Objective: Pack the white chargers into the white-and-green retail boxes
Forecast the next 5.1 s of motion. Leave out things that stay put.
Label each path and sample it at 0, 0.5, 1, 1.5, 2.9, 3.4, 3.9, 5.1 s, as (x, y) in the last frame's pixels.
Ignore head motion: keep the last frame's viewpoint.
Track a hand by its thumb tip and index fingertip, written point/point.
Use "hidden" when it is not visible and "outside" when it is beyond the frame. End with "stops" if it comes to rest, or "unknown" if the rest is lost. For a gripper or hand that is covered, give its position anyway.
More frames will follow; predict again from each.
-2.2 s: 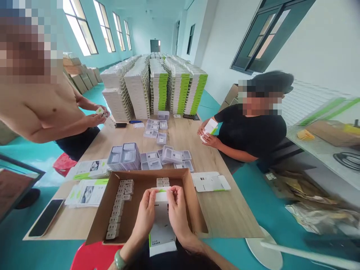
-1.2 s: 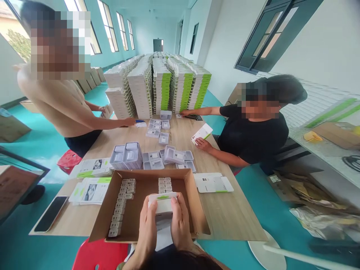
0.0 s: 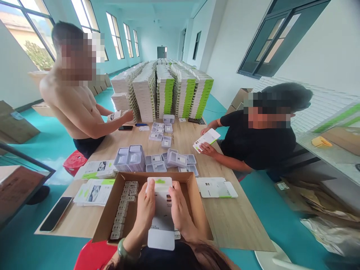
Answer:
white-and-green retail box: (161, 211) (162, 208) (160, 207) (156, 199) (151, 142) stops
white-and-green retail box: hidden hidden hidden hidden hidden (101, 166) (84, 155) (149, 198)
white-and-green retail box: hidden hidden hidden hidden hidden hidden (88, 168) (170, 208)
right hand: (171, 185)/(164, 187) (166, 186)/(162, 190) (166, 185)/(161, 184) (161, 187)/(160, 191) unknown

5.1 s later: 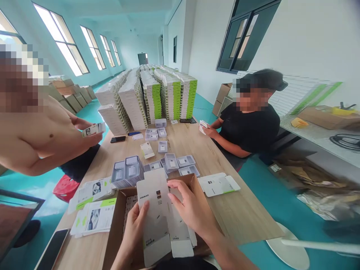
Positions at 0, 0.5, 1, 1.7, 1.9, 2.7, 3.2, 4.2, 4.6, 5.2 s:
white-and-green retail box: (155, 216) (169, 236) (163, 222) (169, 226) (171, 227) (174, 227) (178, 233) (175, 233) (171, 238) (163, 247)
white-and-green retail box: (180, 227) (182, 199) stops
left hand: (149, 201)/(151, 201) (162, 239)/(180, 226) (162, 213)/(166, 203) (157, 204)/(148, 200) (158, 206)/(155, 202) (159, 204)/(162, 207) (163, 214)/(167, 216) (160, 243)/(160, 245) (158, 260)/(156, 251) (150, 260)/(150, 253)
right hand: (171, 195)/(166, 186) (169, 209)/(174, 204) (167, 194)/(163, 182) (173, 206)/(169, 202) (173, 209)/(174, 196) (178, 189)/(174, 192) (174, 196)/(164, 193) (194, 247)/(163, 233) (166, 237)/(158, 224) (155, 230)/(169, 237)

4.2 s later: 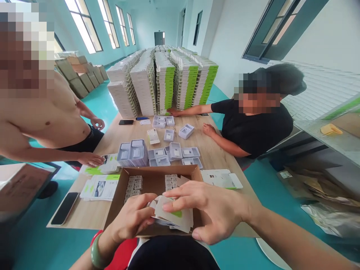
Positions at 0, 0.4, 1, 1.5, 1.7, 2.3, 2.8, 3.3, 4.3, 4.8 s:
white-and-green retail box: (172, 213) (168, 216) (160, 222) (162, 220) (161, 205) (158, 209) (159, 202) (158, 197) (180, 212) (183, 218)
left hand: (157, 218)/(156, 220) (154, 232)/(153, 224) (147, 231)/(147, 225) (149, 226)/(154, 217) (164, 214)/(152, 177) (160, 231)/(153, 187) (160, 217)/(155, 184) (150, 206)/(152, 182) (168, 190)/(167, 181) (174, 188)/(173, 188)
right hand: (190, 229)/(161, 210) (163, 215)/(157, 202) (153, 207)/(166, 215) (155, 204)/(162, 212) (160, 185)/(171, 197) (154, 209)/(154, 201) (159, 201)/(156, 194) (155, 206)/(158, 195) (184, 175)/(174, 168) (192, 179)/(190, 195)

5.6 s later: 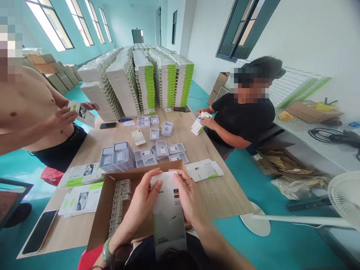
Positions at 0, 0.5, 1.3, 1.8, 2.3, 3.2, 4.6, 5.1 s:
white-and-green retail box: (168, 212) (165, 217) (163, 218) (163, 219) (163, 219) (152, 187) (157, 192) (162, 190)
left hand: (159, 178)/(161, 172) (161, 186)/(162, 186) (157, 187)/(158, 195) (154, 192)/(152, 186) (156, 189)/(155, 197) (143, 174)/(148, 180) (140, 179)/(150, 184) (151, 175)/(158, 175)
right hand: (174, 172)/(169, 170) (167, 187)/(167, 183) (168, 186)/(166, 190) (169, 192)/(167, 187) (165, 188)/(166, 195) (170, 176)/(161, 175) (175, 177)/(163, 183) unknown

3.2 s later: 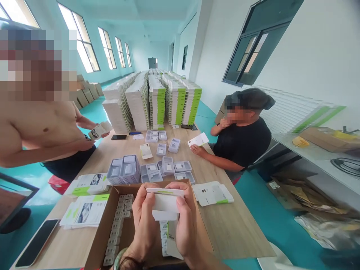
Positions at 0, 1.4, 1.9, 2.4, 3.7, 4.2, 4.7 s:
white-and-green retail box: (165, 203) (168, 209) (170, 208) (166, 212) (159, 163) (152, 148) (152, 148)
white-and-green retail box: (174, 241) (174, 241) (174, 241) (174, 241) (174, 241) (174, 241) (172, 223)
left hand: (153, 189)/(157, 196) (150, 195)/(158, 200) (159, 191)/(165, 192) (150, 184)/(151, 179) (151, 188)/(151, 192) (166, 223)/(163, 223) (171, 212)/(168, 215)
right hand: (179, 195)/(169, 192) (184, 196)/(171, 201) unknown

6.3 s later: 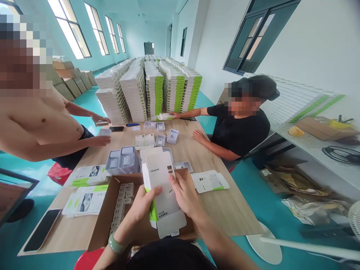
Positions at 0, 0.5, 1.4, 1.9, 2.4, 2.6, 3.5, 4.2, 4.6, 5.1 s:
white-and-green retail box: (163, 194) (170, 194) (162, 212) (164, 209) (163, 197) (158, 204) (158, 195) (171, 216) (174, 217) (174, 220)
left hand: (163, 186)/(163, 185) (153, 195)/(158, 178) (155, 190)/(149, 177) (149, 182)/(146, 174) unknown
right hand: (169, 173)/(163, 178) (167, 174)/(166, 187) (172, 183)/(168, 180) (174, 182)/(170, 172) (169, 187)/(164, 172) (166, 187)/(163, 175) (183, 178)/(169, 187) (178, 209)/(164, 200) (181, 206)/(162, 214) (193, 224)/(161, 213)

